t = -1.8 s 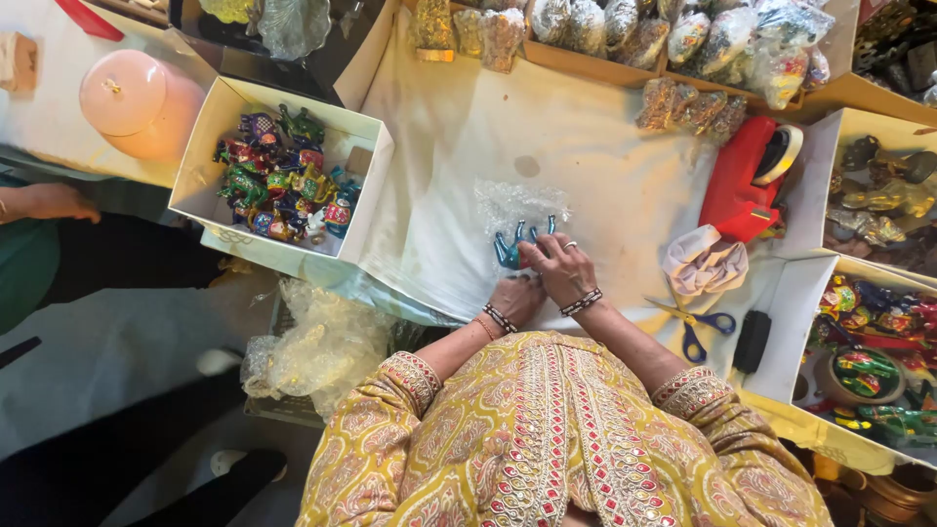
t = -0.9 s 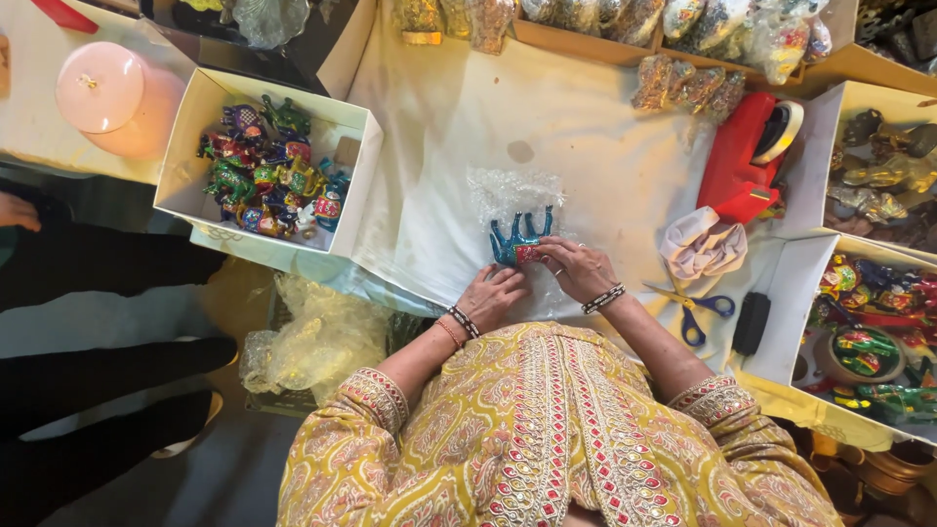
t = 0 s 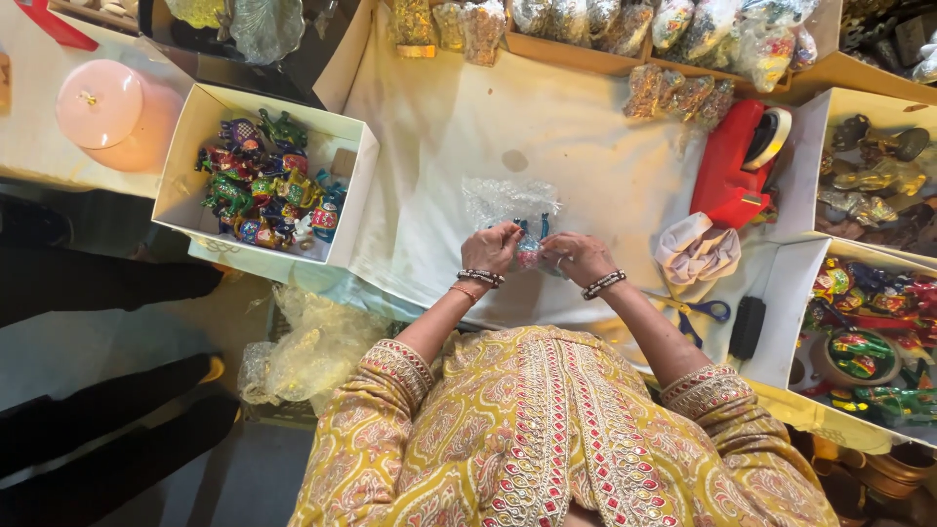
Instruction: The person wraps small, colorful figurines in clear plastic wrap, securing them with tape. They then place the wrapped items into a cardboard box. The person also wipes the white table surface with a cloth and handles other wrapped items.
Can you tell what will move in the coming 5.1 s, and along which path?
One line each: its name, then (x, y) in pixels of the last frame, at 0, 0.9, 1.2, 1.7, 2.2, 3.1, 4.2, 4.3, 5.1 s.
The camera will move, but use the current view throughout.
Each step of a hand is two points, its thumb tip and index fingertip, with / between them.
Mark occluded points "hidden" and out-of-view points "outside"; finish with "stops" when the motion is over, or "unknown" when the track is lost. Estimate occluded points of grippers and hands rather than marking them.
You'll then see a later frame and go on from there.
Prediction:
clear bubble wrap sheet: (515, 220) (521, 219) (519, 214) (527, 225) (542, 228) (517, 229) stops
left hand: (522, 231)/(518, 231) (531, 256)/(531, 249) (519, 251)/(527, 227) (522, 205)/(507, 167) (531, 244)/(526, 241) (524, 262)/(526, 251) (480, 249)/(490, 221) (484, 247)/(495, 234) (517, 268)/(517, 251)
right hand: (555, 259)/(541, 250) (563, 228)/(557, 222) (536, 265)/(528, 249) (540, 265)/(529, 252) (539, 262)/(528, 258) (537, 259)/(524, 235) (545, 259)/(525, 244) stops

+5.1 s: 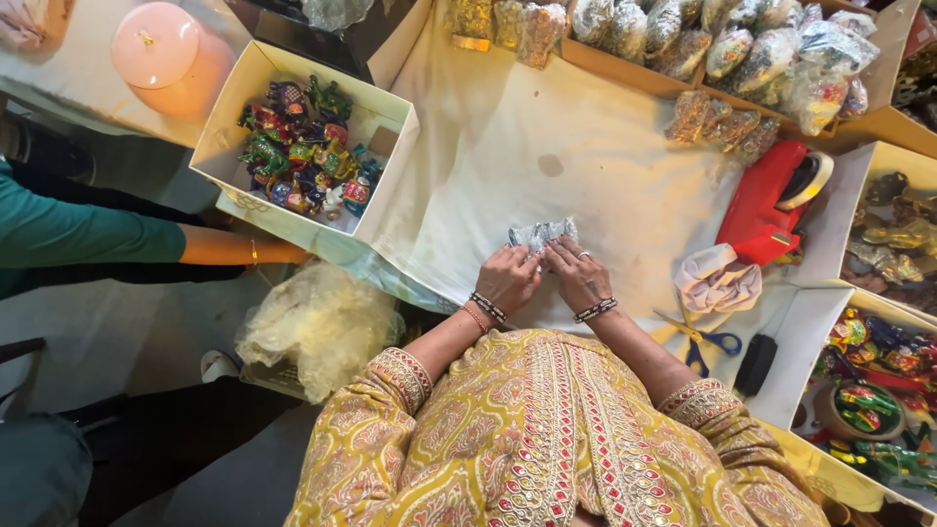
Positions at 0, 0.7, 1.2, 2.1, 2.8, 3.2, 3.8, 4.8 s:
left hand: (535, 271)/(537, 254) (536, 261)/(534, 257) (541, 263)/(535, 259) (537, 265)/(543, 256) (520, 283)/(522, 279) (512, 271)/(516, 232) (513, 279)/(516, 271) (531, 275)/(534, 261)
right hand: (562, 267)/(547, 247) (596, 242)/(568, 210) (567, 240)/(564, 241) (593, 258)/(595, 232) (551, 271)/(546, 257) (557, 271)/(547, 259) stops

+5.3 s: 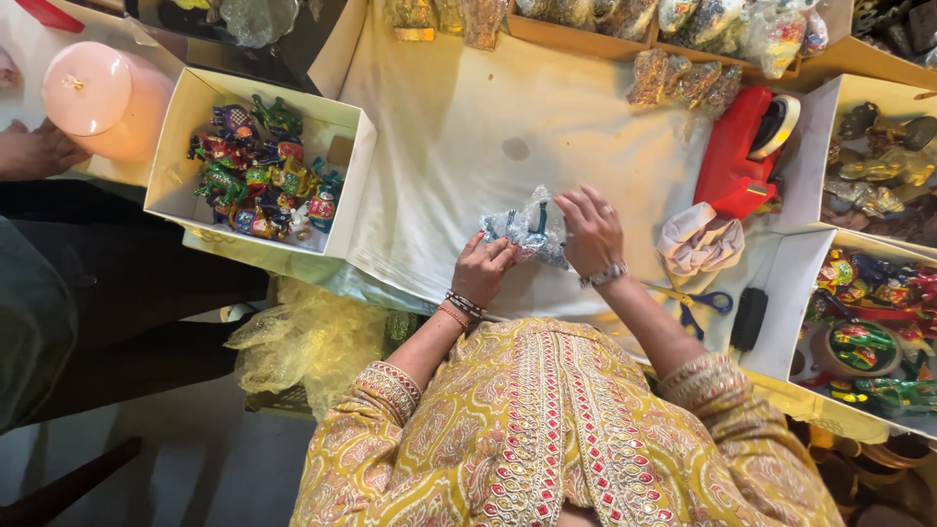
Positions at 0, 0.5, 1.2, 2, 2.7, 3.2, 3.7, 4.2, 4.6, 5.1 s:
strip of clear tape: hidden hidden hidden hidden hidden hidden (763, 169) (744, 202) (753, 199) (666, 206)
right hand: (569, 212)/(559, 196) (556, 229)/(549, 230) (569, 238)/(555, 229) (527, 241)/(500, 218) (691, 217)/(691, 211) (749, 172)/(751, 186) (764, 178)/(767, 187) (742, 201)/(745, 207) (752, 200)/(753, 210) (751, 226)/(753, 222)

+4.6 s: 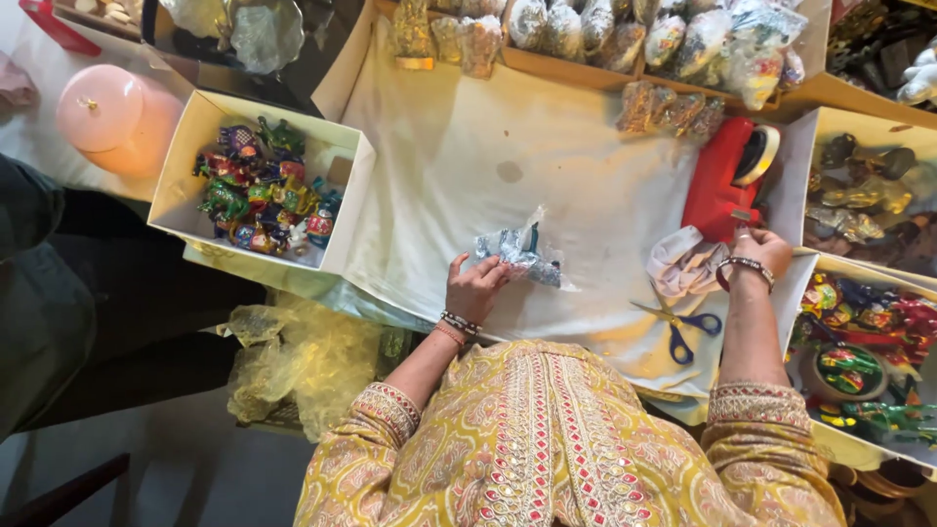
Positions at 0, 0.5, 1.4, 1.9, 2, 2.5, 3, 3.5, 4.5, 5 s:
blue painted animal figurine: (518, 258) (518, 255) (496, 246) (512, 246) (511, 245) (517, 245) (509, 240) (511, 243) (521, 255) (522, 258)
clear bubble wrap sheet: (521, 253) (520, 251) (501, 239) (514, 240) (514, 239) (528, 236) (510, 236) (513, 239) (523, 250) (522, 249)
strip of clear tape: (742, 221) (657, 227) (506, 239) (517, 258) (516, 258) hidden hidden hidden hidden hidden
left hand: (506, 275)/(505, 267) (507, 275)/(508, 266) (511, 275)/(508, 267) (510, 273)/(510, 262) (510, 272)/(510, 260) (507, 276)/(503, 270) (507, 270)/(503, 263) (508, 273)/(505, 266) (506, 277)/(505, 267) (501, 275)/(491, 234)
right hand: (741, 223)/(743, 232) (741, 247)/(743, 244) (497, 236)/(503, 242) (523, 260)/(527, 267) (526, 264)/(531, 271) (471, 248)/(472, 244) (513, 254)/(518, 260) (513, 259)/(523, 269) (573, 260)/(584, 256) (552, 273)/(554, 271)

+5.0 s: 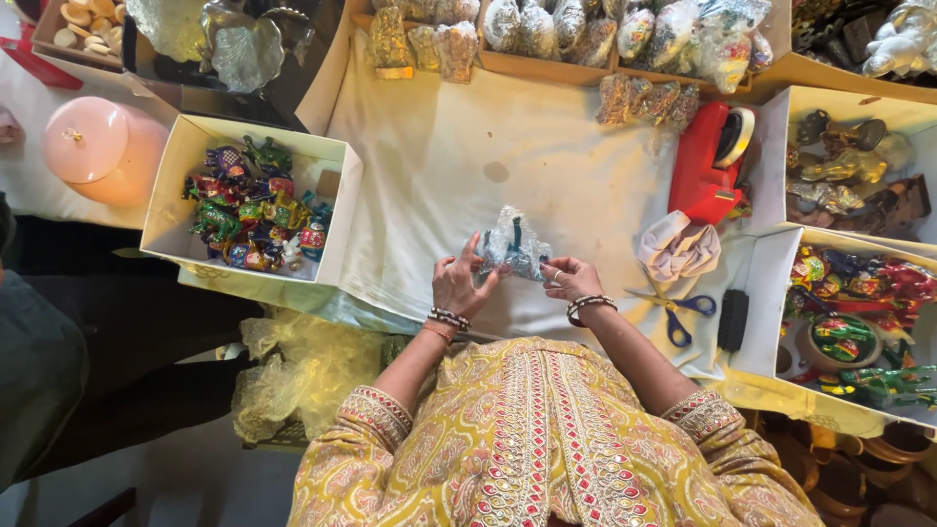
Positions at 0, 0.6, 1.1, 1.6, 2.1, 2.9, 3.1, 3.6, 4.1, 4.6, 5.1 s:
clear bubble wrap sheet: (514, 246) (499, 254) (504, 251) (520, 249) (518, 251) (526, 249) (533, 245) (526, 256) (513, 260) (505, 250) (497, 247)
left hand: (494, 273)/(481, 233) (522, 282)/(521, 275) (511, 280)/(514, 261) (516, 263)/(513, 244) (513, 269)/(510, 244) (511, 266)/(512, 249) (513, 266)/(515, 251) (508, 258)/(507, 253) (510, 268)/(507, 236) (499, 252)/(508, 237) (491, 244)/(497, 241)
right hand: (546, 268)/(547, 266) (533, 283)/(540, 283) (554, 254)/(536, 270) (521, 282)/(531, 243) (521, 252)/(519, 248) (546, 241)/(546, 231) (524, 270)/(525, 251) (554, 232)/(554, 227) (525, 254)/(530, 227) (527, 261)/(518, 253) (511, 251)/(517, 248)

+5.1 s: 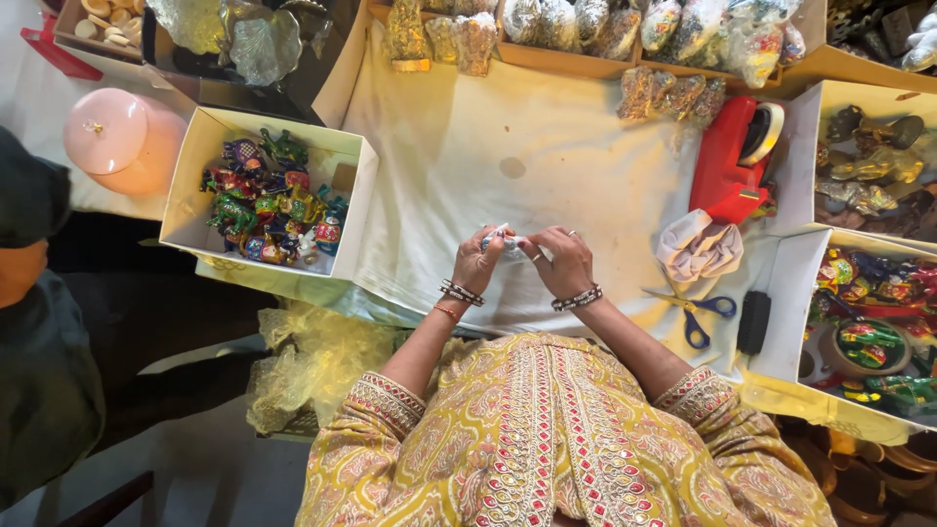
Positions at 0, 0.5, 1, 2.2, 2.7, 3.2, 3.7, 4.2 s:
blue painted animal figurine: (511, 244) (510, 249) (518, 254) (510, 251) (516, 252) (516, 250) (526, 246) (534, 256)
clear bubble wrap sheet: (508, 240) (509, 248) (518, 251) (509, 249) (516, 252) (516, 250) (529, 244) (537, 256)
left hand: (502, 237)/(509, 234) (506, 242)/(508, 235) (503, 247)/(514, 245) (495, 240)/(501, 229) (499, 243)/(509, 238) (530, 254)/(527, 240) (530, 241)/(524, 240) (533, 251)/(529, 249)
right hand: (522, 244)/(528, 242) (519, 254)/(519, 226) (545, 245)/(544, 232) (521, 257)/(524, 250) (526, 255)/(534, 242) (538, 253)/(538, 246) (549, 258)/(540, 250) (553, 249)/(551, 240)

